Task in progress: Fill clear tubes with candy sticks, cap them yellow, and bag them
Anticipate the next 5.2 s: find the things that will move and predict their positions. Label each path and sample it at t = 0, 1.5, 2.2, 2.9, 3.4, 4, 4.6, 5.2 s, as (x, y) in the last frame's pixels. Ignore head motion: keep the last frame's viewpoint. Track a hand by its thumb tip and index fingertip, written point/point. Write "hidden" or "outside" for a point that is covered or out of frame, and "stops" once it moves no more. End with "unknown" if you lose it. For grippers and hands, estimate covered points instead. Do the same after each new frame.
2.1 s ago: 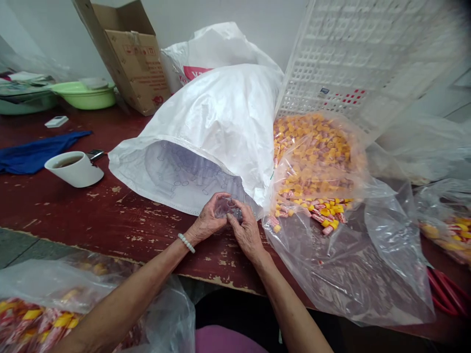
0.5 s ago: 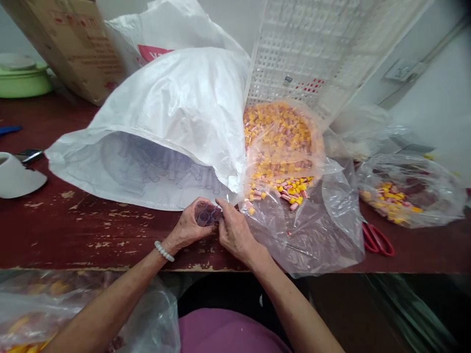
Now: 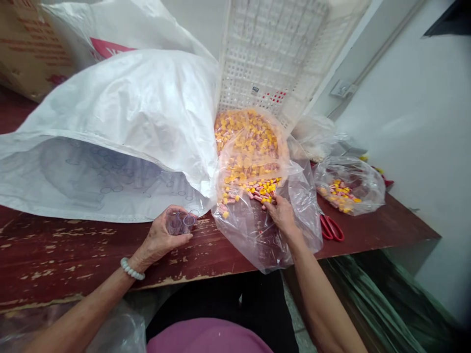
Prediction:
bunch of clear plastic tubes: (180, 223) (186, 226) (185, 227) (189, 223) (191, 225) (188, 220) (194, 229) (202, 238)
pink candy stick with yellow cap: (268, 200) (197, 217) (193, 223) (200, 218) (201, 223) (196, 218) (205, 228) (213, 240)
pink candy stick with yellow cap: hidden (270, 211) (270, 211) (274, 208) (200, 217) (196, 213) (204, 221) hidden
pink candy stick with yellow cap: hidden hidden hidden hidden hidden hidden (251, 201) (204, 231)
left hand: (195, 235)/(186, 215) (195, 244)/(191, 219) (187, 244)/(190, 220) (200, 239)/(192, 219) (199, 238)/(196, 221) (197, 234)/(191, 214) (200, 242)/(196, 222) (204, 251)/(206, 230)
right hand: (270, 200)/(271, 198) (190, 238)/(194, 213) (190, 245)/(192, 218) (274, 208)/(273, 205) (205, 223)/(204, 219) (210, 227)/(208, 207) (250, 206)/(251, 200) (226, 233)/(206, 228)

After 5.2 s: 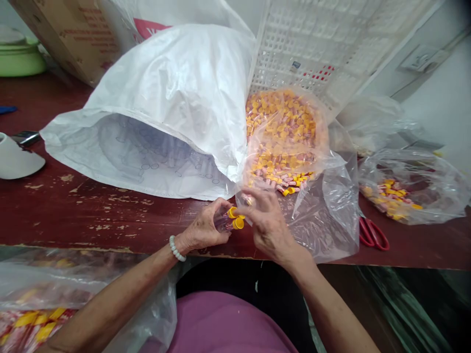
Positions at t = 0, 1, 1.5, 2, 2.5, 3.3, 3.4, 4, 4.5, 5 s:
bunch of clear plastic tubes: (227, 220) (232, 213) (232, 214) (224, 206) (236, 221) (230, 217) (223, 227) (27, 300) outside hidden
pink candy stick with yellow cap: hidden (250, 209) (236, 210) hidden hidden hidden hidden hidden hidden hidden
pink candy stick with yellow cap: hidden hidden hidden (284, 190) (240, 212) (227, 205) hidden hidden hidden hidden
left hand: (228, 232)/(232, 212) (233, 227)/(233, 208) (233, 227)/(234, 211) (227, 221)/(224, 202) (232, 230)/(237, 215) (235, 241)/(239, 216) (235, 250)/(240, 227) (97, 321)/(99, 293) outside (149, 184)/(159, 174)
right hand: (253, 219)/(234, 210) (260, 210)/(252, 201) (245, 224)/(232, 217) (284, 190)/(284, 189) (251, 214)/(239, 201) (221, 246)/(231, 199) (217, 250)/(219, 211) (190, 277)/(191, 223) (213, 261)/(206, 240) (214, 211)/(205, 204)

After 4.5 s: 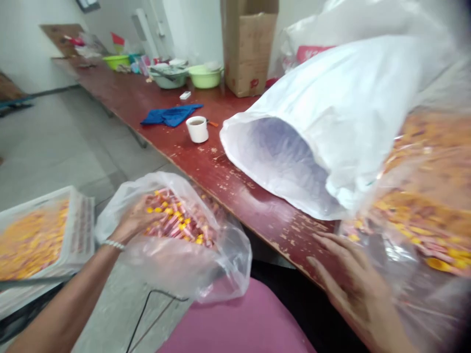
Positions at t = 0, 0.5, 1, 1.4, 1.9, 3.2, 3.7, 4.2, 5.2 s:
bunch of clear plastic tubes: hidden hidden hidden hidden (290, 183) (297, 214) (302, 220) hidden hidden
left hand: (165, 210)/(158, 199) (267, 171)/(274, 167) (283, 172)/(282, 158) (280, 180)/(283, 176) (302, 191)/(303, 187) (301, 184)/(304, 187) (299, 228)/(315, 222) (303, 224)/(305, 219) (288, 175)/(292, 175)
right hand: (317, 260)/(315, 239) (318, 220)/(310, 209) (320, 196)/(312, 181) (316, 197)/(310, 179) (296, 186)/(293, 177) (302, 194)/(299, 189) (300, 215)/(299, 205) (297, 207)/(300, 190) (431, 250)/(422, 238)

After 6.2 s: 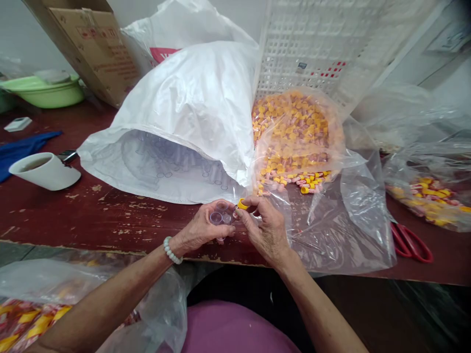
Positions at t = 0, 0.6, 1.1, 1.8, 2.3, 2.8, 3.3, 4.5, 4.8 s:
bunch of clear plastic tubes: (220, 218) (226, 228) (224, 218) (220, 215) (231, 229) (228, 217) (228, 216) (226, 247) (222, 256)
pink candy stick with yellow cap: (244, 206) (235, 207) (228, 201) (218, 200) (236, 218) (231, 210) (233, 211) (223, 228) (231, 233)
pink candy stick with yellow cap: hidden hidden hidden hidden hidden (297, 181) (290, 181) (242, 238) (240, 249)
left hand: (237, 229)/(238, 214) (240, 228)/(242, 216) (231, 207)/(233, 201) (228, 204)/(227, 199) (242, 236)/(245, 221) (245, 226)/(233, 212) (245, 225)/(234, 211) (240, 258)/(235, 232) (236, 252)/(240, 239)
right hand: (241, 209)/(242, 205) (231, 232)/(233, 205) (232, 230)/(225, 208) (250, 230)/(245, 210) (245, 230)/(243, 218) (290, 183)/(288, 182) (290, 183)/(291, 177) (228, 283)/(242, 233) (223, 285)/(236, 247)

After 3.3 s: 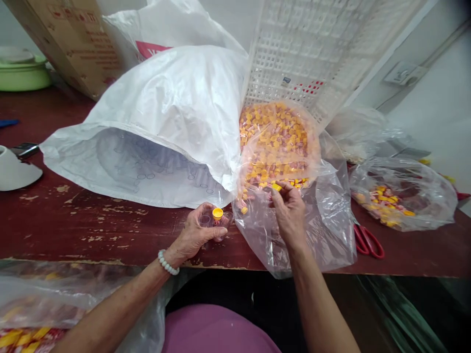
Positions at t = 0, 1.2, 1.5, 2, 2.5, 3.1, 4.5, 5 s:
bunch of clear plastic tubes: (213, 221) (209, 253) (205, 262) (213, 244) (218, 224) (232, 225) (226, 217) (241, 240)
pink candy stick with yellow cap: (218, 216) (207, 234) (215, 239) (212, 227) (224, 221) hidden hidden hidden
pink candy stick with yellow cap: (272, 187) (225, 243) (223, 255) (228, 236) (232, 223) hidden hidden hidden
pink candy stick with yellow cap: hidden hidden hidden hidden (292, 187) (232, 217) (223, 208) hidden
pink candy stick with yellow cap: hidden hidden hidden hidden hidden hidden (281, 201) (255, 223)
left hand: (229, 230)/(219, 216) (223, 263)/(219, 238) (219, 258)/(223, 244) (228, 249)/(221, 235) (232, 234)/(223, 222) (242, 241)/(242, 227) (239, 229)/(231, 218) (249, 255)/(252, 237)
right hand: (272, 189)/(273, 183) (210, 288)/(225, 238) (204, 292)/(219, 253) (254, 232)/(265, 206) (286, 190)/(285, 185) (233, 231)/(230, 217) (283, 204)/(281, 203) (253, 228)/(250, 216)

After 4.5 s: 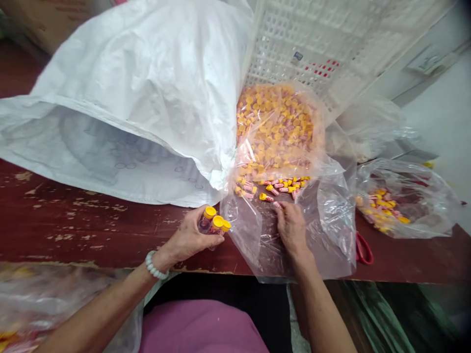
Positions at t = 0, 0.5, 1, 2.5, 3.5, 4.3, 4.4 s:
bunch of clear plastic tubes: (213, 224) (227, 252) (225, 250) outside hidden hidden hidden
pink candy stick with yellow cap: (277, 204) (243, 241) (227, 236) hidden hidden hidden hidden
left hand: (226, 238)/(218, 224) (235, 271)/(239, 248) (231, 272)/(236, 249) outside (156, 172)/(174, 163) unknown
right hand: (279, 207)/(276, 205) (241, 246)/(238, 232) (240, 264)/(224, 250) (199, 292)/(201, 258) (225, 285)/(218, 272) (202, 257)/(194, 248) (199, 255)/(192, 245)

